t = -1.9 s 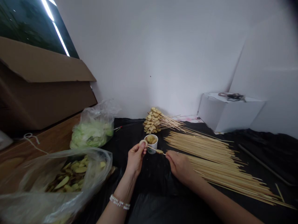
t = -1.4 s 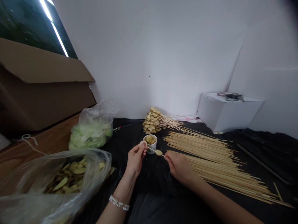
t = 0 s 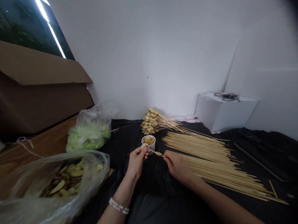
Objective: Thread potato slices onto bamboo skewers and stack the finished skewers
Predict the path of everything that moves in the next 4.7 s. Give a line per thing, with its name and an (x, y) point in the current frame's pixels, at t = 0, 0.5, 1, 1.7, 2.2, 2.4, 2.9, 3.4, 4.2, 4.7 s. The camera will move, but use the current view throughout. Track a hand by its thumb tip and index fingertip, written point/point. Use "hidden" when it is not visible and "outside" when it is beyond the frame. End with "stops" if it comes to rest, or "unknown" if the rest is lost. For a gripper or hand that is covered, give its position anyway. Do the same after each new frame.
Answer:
bamboo skewer with potato slices: (158, 154) (158, 155) (158, 156) (157, 155) (157, 155) (161, 146) (162, 146) (162, 145) (158, 152) (157, 153)
round potato slice: (145, 147) (146, 148) (147, 149) (150, 150) (149, 150) (155, 141) (157, 140) (156, 140) (150, 147) (150, 148)
round potato slice: hidden hidden hidden hidden hidden hidden hidden (142, 139) (139, 144) (139, 144)
left hand: (149, 147)/(150, 148) (150, 147)/(151, 149) (151, 148)/(152, 150) (154, 149)/(155, 152) (154, 148)/(154, 154) (148, 146)/(151, 149) (154, 150)/(154, 142) (142, 143)/(141, 141) (141, 143)/(138, 141) (141, 144)/(139, 139)
right hand: (165, 158)/(165, 163) (165, 158)/(165, 163) (165, 159)/(164, 164) (163, 158)/(163, 163) (164, 158)/(163, 162) (168, 151)/(166, 155) (168, 150)/(167, 155) (168, 150)/(167, 154) (164, 155)/(163, 159) (164, 156)/(162, 159)

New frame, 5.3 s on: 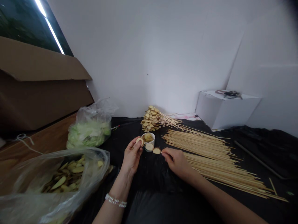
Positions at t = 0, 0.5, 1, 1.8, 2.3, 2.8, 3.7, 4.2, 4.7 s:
bamboo skewer with potato slices: (156, 151) (157, 152) (157, 152) (156, 150) (156, 151) (155, 152) (155, 150) (163, 133) (164, 119)
round potato slice: (149, 147) (150, 148) (150, 149) (149, 146) (149, 147) (148, 147) (148, 146) (158, 127) hidden
round potato slice: (140, 142) (140, 142) (141, 144) (140, 142) (141, 143) (141, 143) (142, 142) (152, 122) hidden
left hand: (142, 141)/(140, 138) (143, 142)/(140, 137) (144, 143)/(142, 139) (143, 142)/(143, 143) (144, 143)/(145, 144) (144, 143)/(144, 142) (147, 143)/(146, 142) (155, 147)/(157, 150) (162, 157)/(163, 159)
right hand: (164, 153)/(161, 157) (164, 155)/(163, 160) (164, 155)/(162, 160) (165, 155)/(164, 159) (165, 155)/(164, 160) (163, 156)/(162, 160) (163, 154)/(162, 159) (173, 142)/(169, 143) (188, 128)/(184, 129)

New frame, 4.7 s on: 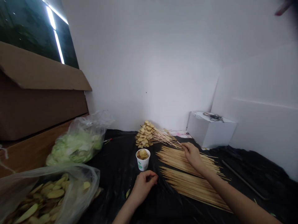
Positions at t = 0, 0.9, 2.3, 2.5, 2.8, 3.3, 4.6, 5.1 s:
bamboo skewer with potato slices: (161, 135) (151, 129) hidden hidden hidden hidden hidden hidden
left hand: (158, 176)/(158, 179) (155, 182)/(159, 182) (158, 178)/(159, 179) stops
right hand: (182, 146)/(179, 146) (156, 130)/(154, 131) unknown

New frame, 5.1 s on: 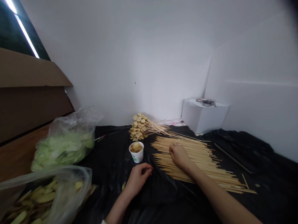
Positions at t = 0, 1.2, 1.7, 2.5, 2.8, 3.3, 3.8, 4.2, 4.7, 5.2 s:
white paper cup: (136, 152) (136, 152) (136, 152) (135, 155) (136, 155) (135, 156) (136, 157) (137, 158) (142, 163) (142, 160)
large potato slice: hidden hidden hidden hidden hidden hidden (134, 154) (132, 154) (132, 158) (132, 163)
left hand: (151, 169)/(154, 170) (151, 168)/(153, 170) (146, 161)/(147, 163) (134, 155)/(136, 157) (135, 156)/(135, 155) (134, 156)/(136, 156) (132, 155)/(132, 153) (126, 153)/(127, 153) (131, 151)/(130, 157) (135, 158)/(137, 153)
right hand: (171, 150)/(171, 152) (171, 151)/(170, 151) (169, 152)/(165, 151) (162, 157)/(156, 154) (163, 159)/(156, 154) (163, 158)/(156, 154) (161, 159)/(153, 155) (160, 159)/(153, 153) (158, 161)/(152, 156) (160, 160)/(152, 156)

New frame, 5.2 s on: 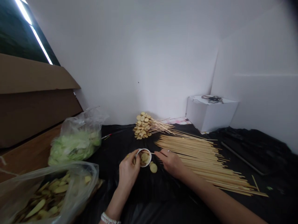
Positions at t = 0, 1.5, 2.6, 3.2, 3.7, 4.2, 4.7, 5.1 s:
white paper cup: (144, 157) (132, 154) stops
bamboo skewer: (154, 154) (157, 147) (151, 155) (151, 156) (151, 156) (152, 156) (152, 157) (152, 159)
large potato slice: (135, 160) (151, 160) (134, 152) (135, 152) (135, 152) (137, 152) (138, 153) (139, 154)
left hand: (138, 155)/(140, 151) (154, 163)/(153, 151) (135, 151)/(135, 146) (137, 151)/(136, 146) (137, 151)/(138, 151) (139, 152)/(140, 151) (141, 152)/(141, 152) (142, 153)/(143, 154)
right hand: (163, 158)/(155, 154) (165, 152)/(160, 148) (163, 159)/(155, 154) (163, 161)/(155, 157) (160, 160)/(154, 157) (162, 160)/(156, 160) (161, 161)/(158, 166) (159, 162)/(158, 168)

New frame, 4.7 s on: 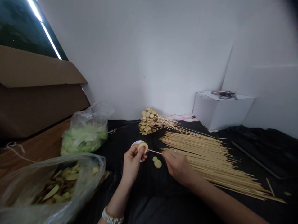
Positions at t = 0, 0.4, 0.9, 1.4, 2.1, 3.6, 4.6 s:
large potato slice: (143, 148) (144, 149) (146, 149) (142, 148) (144, 150) (147, 151) (151, 153)
left hand: (146, 147)/(146, 147) (148, 148)/(148, 149) (151, 149)/(150, 150) (142, 145)/(146, 151) (144, 146)/(147, 152) (150, 148)/(150, 155) (152, 150)/(153, 157)
right hand: (166, 157)/(163, 161) (164, 158)/(163, 164) (164, 158)/(164, 166) (163, 158)/(160, 157) (164, 160)/(162, 165) (166, 160)/(162, 165) (164, 160)/(163, 168)

